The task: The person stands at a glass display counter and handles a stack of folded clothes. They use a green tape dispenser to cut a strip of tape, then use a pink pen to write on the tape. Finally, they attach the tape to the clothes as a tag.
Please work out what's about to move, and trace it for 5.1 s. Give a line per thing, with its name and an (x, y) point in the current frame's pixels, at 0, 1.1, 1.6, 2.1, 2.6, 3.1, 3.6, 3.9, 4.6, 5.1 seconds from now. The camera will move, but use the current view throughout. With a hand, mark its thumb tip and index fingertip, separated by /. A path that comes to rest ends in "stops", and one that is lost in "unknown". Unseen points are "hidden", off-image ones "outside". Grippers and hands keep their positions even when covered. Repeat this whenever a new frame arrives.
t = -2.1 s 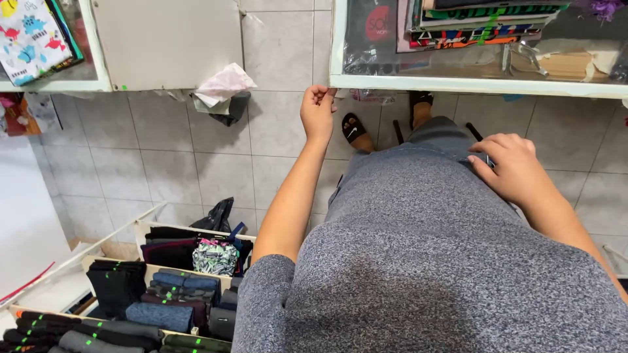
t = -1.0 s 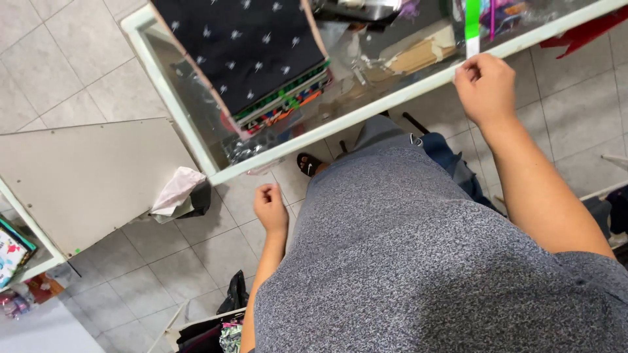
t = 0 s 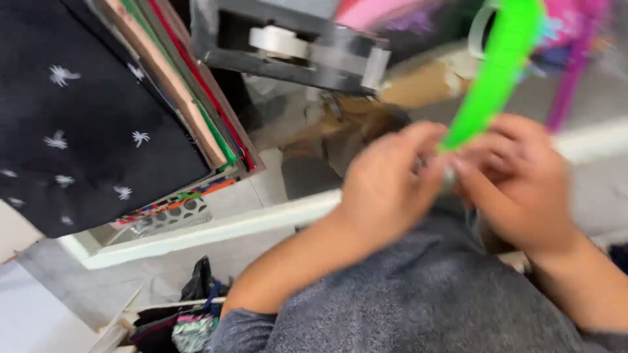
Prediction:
green label tape roll: (500, 59) (456, 180) (442, 189) (440, 164) (459, 239) (472, 250) (475, 217) (472, 203) (471, 210) (471, 220)
small black scissors: hidden hidden hidden hidden (450, 270) (453, 265) (452, 251) (448, 246) (445, 245) (446, 260)
left hand: (446, 161)/(440, 134) (445, 189)/(445, 177) (425, 198)/(424, 194) (422, 182)/(425, 176) (437, 245)/(429, 237) (443, 254)/(437, 246) (439, 230)/(443, 216) (435, 218)/(442, 207) (437, 224)/(442, 214) (438, 233)/(443, 220)
right hand: (462, 165)/(468, 148) outside unknown

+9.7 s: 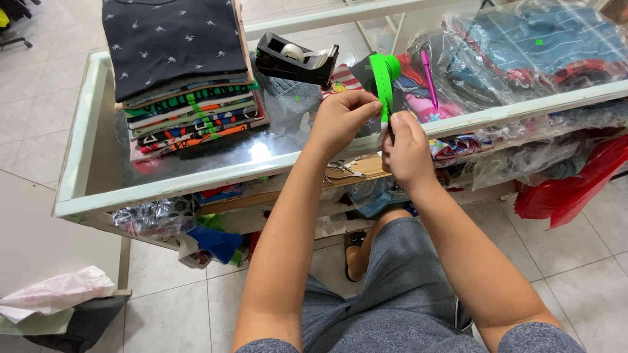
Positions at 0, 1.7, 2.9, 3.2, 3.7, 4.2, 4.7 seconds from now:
stack of folded clothes: (186, 87) (200, 101) (201, 112) (212, 137) (222, 141) stops
black palm-print shirt: (175, 43) (175, 43) (174, 71) (184, 99) (182, 89) (162, 40) (117, 64)
gray patterned shirt: hidden hidden hidden hidden hidden (205, 65) (142, 63)
left hand: (377, 107)/(380, 105) (160, 120)/(148, 100) (121, 139)/(135, 145) (135, 173)/(118, 160) (203, 140)/(184, 117) (174, 86)/(182, 91) (94, 10)/(144, 10)
right hand: (395, 114)/(386, 135) (381, 73)/(386, 59) (226, 103)/(246, 93) (246, 137)/(262, 101) (254, 118)/(252, 82) (230, 18)/(234, 42) outside

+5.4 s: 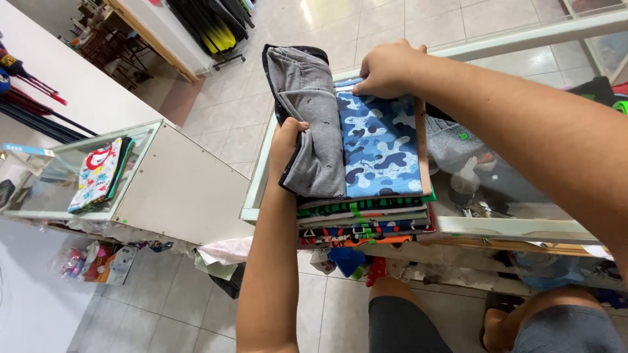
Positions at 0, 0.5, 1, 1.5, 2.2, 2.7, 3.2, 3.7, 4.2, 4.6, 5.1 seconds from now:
black palm-print shirt: (280, 113) (279, 115) (281, 115) (283, 111) (280, 130) hidden hidden hidden hidden hidden (289, 115)
gray patterned shirt: (310, 123) (311, 125) (313, 127) (314, 123) (284, 106) (283, 104) (283, 100) (281, 100) (281, 98) (279, 98) (317, 120)
blue camouflage shirt: (380, 142) (380, 144) (384, 137) (374, 140) (327, 119) (327, 117) (327, 120) (325, 118) (325, 119) (323, 120) (375, 134)
left hand: (301, 123)/(297, 132) (302, 126)/(291, 138) (304, 123)/(293, 137) (306, 121)/(315, 119) (309, 132)/(303, 133) (308, 134)/(301, 139) (306, 133)/(301, 133) (304, 133)/(300, 134) (305, 134)/(303, 129) (303, 133)/(301, 128) (306, 113)/(309, 113)
right hand: (348, 89)/(363, 80) (360, 81)/(354, 69) (395, 112)/(413, 76) (347, 94)/(348, 58) (358, 77)/(372, 69) (360, 84)/(362, 87) (363, 86)/(350, 88) (362, 81)/(347, 90) (360, 85)/(355, 88) (362, 76)/(357, 74) (341, 53)/(364, 77)

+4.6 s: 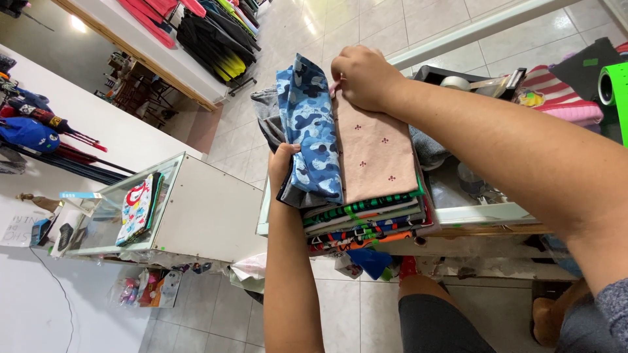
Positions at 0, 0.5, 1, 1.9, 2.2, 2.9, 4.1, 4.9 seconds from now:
stack of folded clothes: (365, 194) (365, 194) (365, 194) (365, 194) (365, 194) (365, 194) (343, 160) (326, 151)
black palm-print shirt: hidden (281, 133) (292, 139) (332, 140) (327, 144) (318, 159) (327, 131) (321, 122)
gray patterned shirt: (269, 120) (308, 132) (325, 138) hidden hidden hidden hidden hidden
blue camouflage shirt: (311, 132) (351, 140) (366, 149) hidden hidden hidden hidden hidden
left hand: (295, 148)/(295, 143) (297, 129)/(301, 128) (286, 130)/(324, 122) (358, 200)/(350, 164) (335, 194)/(340, 190) (313, 208)/(330, 187) (293, 185)/(290, 191) (597, 228)/(615, 208)
right hand: (343, 86)/(339, 84) (306, 73)/(337, 88) (352, 83)/(361, 69) (366, 91)/(365, 73) (361, 82)/(366, 88) (366, 128)/(363, 75) (351, 144)/(371, 134) outside

